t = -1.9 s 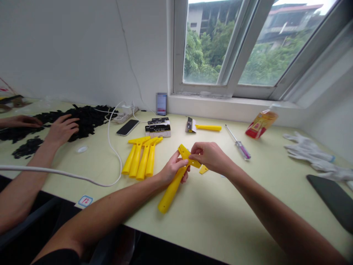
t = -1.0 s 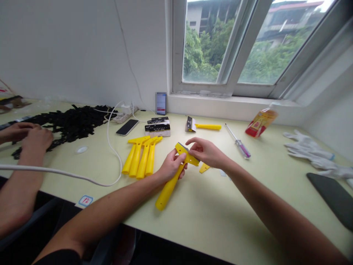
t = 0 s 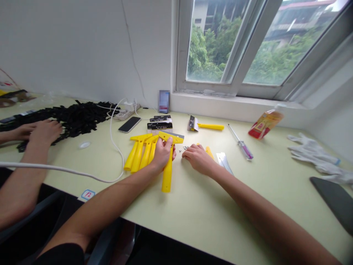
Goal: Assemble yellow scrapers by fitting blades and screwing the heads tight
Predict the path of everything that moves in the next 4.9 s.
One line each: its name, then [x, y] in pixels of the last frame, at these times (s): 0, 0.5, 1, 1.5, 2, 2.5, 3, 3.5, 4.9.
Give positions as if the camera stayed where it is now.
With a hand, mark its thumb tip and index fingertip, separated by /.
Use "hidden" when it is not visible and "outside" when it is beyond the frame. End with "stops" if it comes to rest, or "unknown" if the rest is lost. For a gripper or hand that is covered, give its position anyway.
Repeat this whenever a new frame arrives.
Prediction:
yellow scraper handle: [168, 166] [173, 179] [172, 175] [171, 173] [171, 178] stops
yellow clamp plate: [170, 138] [186, 150] [182, 147] [182, 145] [186, 149] stops
steel scraper blade: [174, 135] [186, 144] [185, 142] [184, 142] [186, 144] [187, 146] [188, 147] [187, 145] hidden
left hand: [175, 137]/[170, 141] [189, 150]/[185, 151] [183, 144]/[180, 146] [181, 143]/[180, 145] [186, 148]/[184, 150] stops
right hand: [186, 157]/[183, 160] [193, 146]/[194, 144] [200, 158]/[199, 157] [195, 146]/[195, 148] [192, 147]/[192, 143] [193, 149]/[192, 142] [194, 150]/[192, 143] [193, 150]/[192, 142] [189, 152]/[189, 150]

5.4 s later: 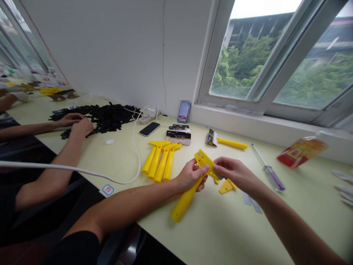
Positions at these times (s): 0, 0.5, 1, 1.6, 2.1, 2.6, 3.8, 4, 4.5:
yellow clamp plate: [207, 161] [208, 158] [208, 155] [219, 149] [219, 156] [214, 155] [205, 162] [204, 162] [202, 163]
steel scraper blade: [212, 171] [209, 165] [208, 166] [207, 164] [209, 168] [207, 166] hidden hidden [203, 158]
left hand: [210, 165]/[206, 166] [211, 166]/[207, 165] [209, 164]/[208, 172] [209, 163]/[206, 173] [210, 166]/[206, 174] [211, 166]/[206, 174] [208, 168]/[206, 169] stops
right hand: [212, 166]/[211, 168] [212, 162]/[211, 162] [212, 161]/[213, 162] [223, 156]/[218, 156] [214, 164]/[211, 155] [211, 166]/[208, 156] [215, 166]/[211, 165] [213, 166]/[211, 166] [211, 167]/[210, 169]

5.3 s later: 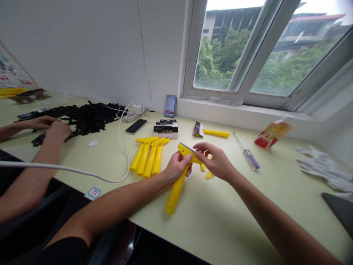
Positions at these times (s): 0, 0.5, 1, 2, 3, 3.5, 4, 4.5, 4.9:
yellow scraper handle: [178, 185] [177, 181] [176, 176] [176, 180] [175, 181] [176, 181] stops
yellow clamp plate: [189, 154] [190, 153] [187, 149] [192, 154] [193, 155] [193, 154] [195, 158] stops
steel scraper blade: [190, 149] [191, 148] [189, 145] [194, 151] [194, 152] [194, 151] [197, 155] stops
left hand: [194, 154]/[190, 158] [193, 153]/[189, 156] [190, 149]/[187, 153] [193, 152]/[191, 157] [194, 154]/[192, 159] [193, 154]/[190, 159] [197, 158]/[194, 162] stops
right hand: [196, 153]/[194, 150] [197, 151]/[195, 145] [203, 146]/[200, 142] [203, 157]/[198, 140] [204, 159]/[198, 143] [204, 157]/[199, 145] [205, 161]/[198, 147] stops

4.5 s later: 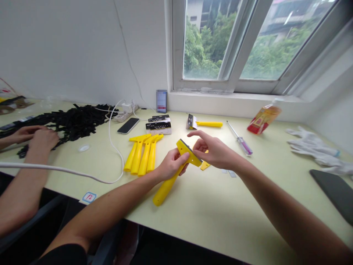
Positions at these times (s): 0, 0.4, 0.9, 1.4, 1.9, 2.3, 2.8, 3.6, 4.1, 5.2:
yellow scraper handle: [170, 180] [170, 179] [169, 178] [166, 170] [167, 170] [167, 173] [170, 186] [170, 183] [181, 166] [169, 162]
yellow clamp plate: [189, 153] [189, 153] [186, 151] [175, 142] [174, 142] [178, 143] [188, 156] [191, 157] [196, 152] [172, 134]
steel scraper blade: [190, 149] [191, 149] [187, 147] [177, 138] [176, 137] [179, 139] [185, 145] [194, 154] [200, 150] [173, 129]
left hand: [190, 154]/[187, 158] [190, 153]/[188, 158] [187, 151]/[185, 157] [179, 140]/[175, 147] [178, 140]/[174, 146] [181, 143]/[177, 149] [194, 156]/[190, 163] [194, 157]/[191, 161] [190, 164]/[193, 145] [177, 140]/[174, 145]
right hand: [194, 152]/[187, 140] [195, 153]/[189, 140] [192, 151]/[187, 140] [195, 159]/[192, 164] [185, 169]/[184, 172] [197, 154]/[197, 154] [188, 152]/[189, 150] [191, 154]/[186, 141] [194, 148]/[194, 136] [181, 149]/[182, 153]

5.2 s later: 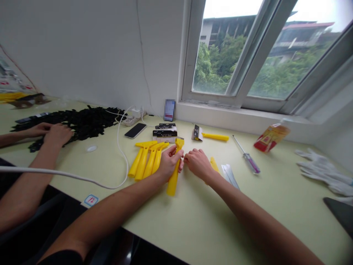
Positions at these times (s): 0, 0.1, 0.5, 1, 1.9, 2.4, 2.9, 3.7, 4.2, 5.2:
yellow scraper handle: [175, 172] [174, 171] [178, 182] [179, 183] [177, 182] [177, 181] [177, 182] [177, 181] [177, 182] [176, 178]
yellow clamp plate: [179, 144] [179, 143] [189, 151] [190, 152] [187, 151] [183, 151] [183, 151] [182, 151] [183, 152] [178, 149]
steel scraper blade: [181, 138] [181, 138] [190, 145] [191, 146] [188, 147] [183, 146] [183, 147] [183, 147] [184, 147] [179, 144]
purple-handled screwdriver: [246, 156] [246, 156] [246, 156] [246, 156] [246, 156] hidden hidden [239, 146] [240, 147] [235, 148]
left hand: [185, 150]/[180, 155] [184, 150]/[180, 155] [193, 159]/[188, 164] [196, 163]/[191, 165] [193, 159]/[188, 164] [190, 157]/[184, 161] [189, 157]/[185, 162] [189, 157]/[184, 162] [190, 158]/[185, 163] [185, 155]/[182, 160]
right hand: [186, 159]/[186, 163] [186, 159]/[186, 163] [197, 152]/[196, 153] [198, 153]/[200, 151] [201, 150]/[200, 142] unknown

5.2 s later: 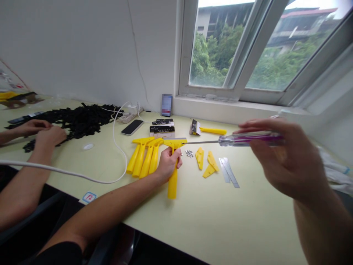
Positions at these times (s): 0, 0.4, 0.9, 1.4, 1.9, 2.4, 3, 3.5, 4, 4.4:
purple-handled screwdriver: [230, 141] [228, 141] [223, 141] [222, 141] [220, 142] [224, 139] [223, 140] [225, 140] [251, 130] [223, 130]

